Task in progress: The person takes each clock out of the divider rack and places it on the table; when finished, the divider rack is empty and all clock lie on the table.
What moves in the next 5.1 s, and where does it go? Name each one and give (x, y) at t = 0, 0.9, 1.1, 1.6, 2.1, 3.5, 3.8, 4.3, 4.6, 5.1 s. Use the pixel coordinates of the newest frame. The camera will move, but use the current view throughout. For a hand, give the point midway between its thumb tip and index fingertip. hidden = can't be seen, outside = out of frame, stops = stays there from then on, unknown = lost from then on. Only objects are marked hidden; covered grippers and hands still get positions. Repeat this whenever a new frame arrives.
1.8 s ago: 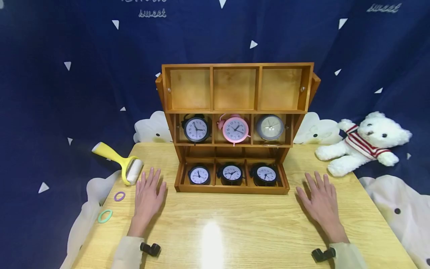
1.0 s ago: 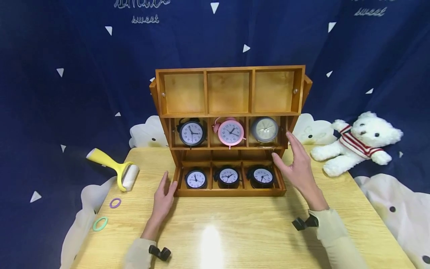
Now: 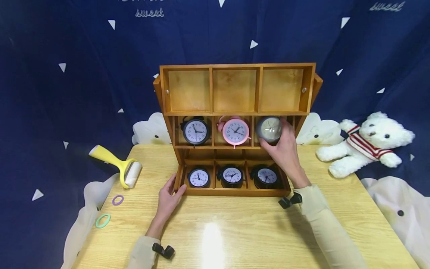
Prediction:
light blue round clock: (269, 129) (270, 130) (272, 130) (280, 138) (297, 149) (306, 151) (302, 153) (299, 150) stops
right hand: (272, 128) (271, 130) (274, 131) (283, 137) (301, 149) (309, 150) (305, 152) (300, 150) stops

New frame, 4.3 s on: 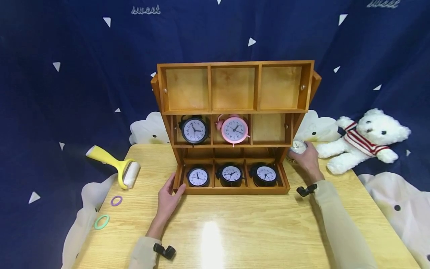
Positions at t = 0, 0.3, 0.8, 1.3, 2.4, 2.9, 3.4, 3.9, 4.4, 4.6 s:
right hand: (298, 148) (297, 146) (300, 146) (307, 140) (269, 146) (249, 141) (239, 135) (233, 132) stops

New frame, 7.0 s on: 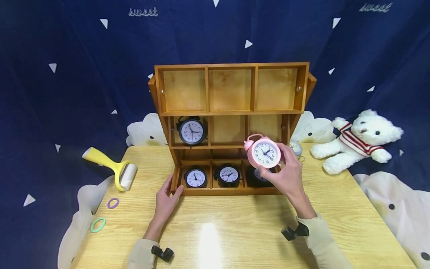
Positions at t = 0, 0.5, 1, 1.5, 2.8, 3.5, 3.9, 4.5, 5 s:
pink alarm clock: (264, 153) (287, 162) (314, 164) (321, 169) (320, 178) stops
right hand: (269, 156) (293, 164) (320, 168) (325, 172) (323, 181) (331, 177) (314, 175) (276, 174) (268, 173)

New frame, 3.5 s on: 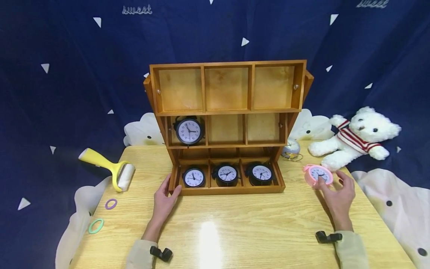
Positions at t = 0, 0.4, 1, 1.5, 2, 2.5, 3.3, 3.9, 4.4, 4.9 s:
black twin-bell alarm clock: (260, 174) (260, 174) (260, 174) (260, 174) (260, 174) (260, 174) (260, 173) (267, 170) (274, 170) (288, 173)
right hand: (329, 175) (313, 173) (274, 173) (266, 172) (265, 172) (263, 173) (263, 174) (270, 170) (277, 169) (291, 173)

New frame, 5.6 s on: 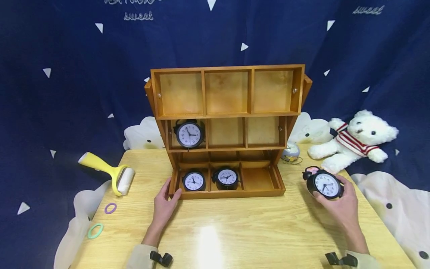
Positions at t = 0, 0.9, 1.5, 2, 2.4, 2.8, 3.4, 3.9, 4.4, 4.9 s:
black twin-bell alarm clock: (325, 185) (359, 195) (358, 199) stops
right hand: (327, 185) (363, 195) (360, 198) (361, 198) (361, 192) (349, 184) (302, 176) (266, 173) (241, 175) (232, 176)

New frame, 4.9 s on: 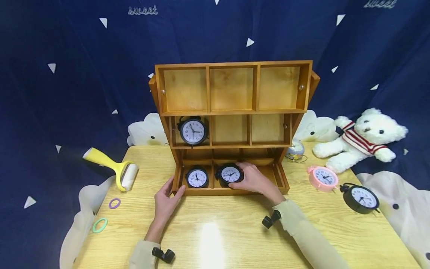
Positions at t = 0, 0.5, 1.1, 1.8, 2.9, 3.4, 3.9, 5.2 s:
black twin-bell alarm clock: (230, 176) (229, 175) (229, 174) (233, 171) (261, 176) (281, 182) (306, 190) (339, 212)
right hand: (235, 174) (233, 175) (232, 175) (235, 172) (264, 176) (285, 183) (310, 191) (343, 213)

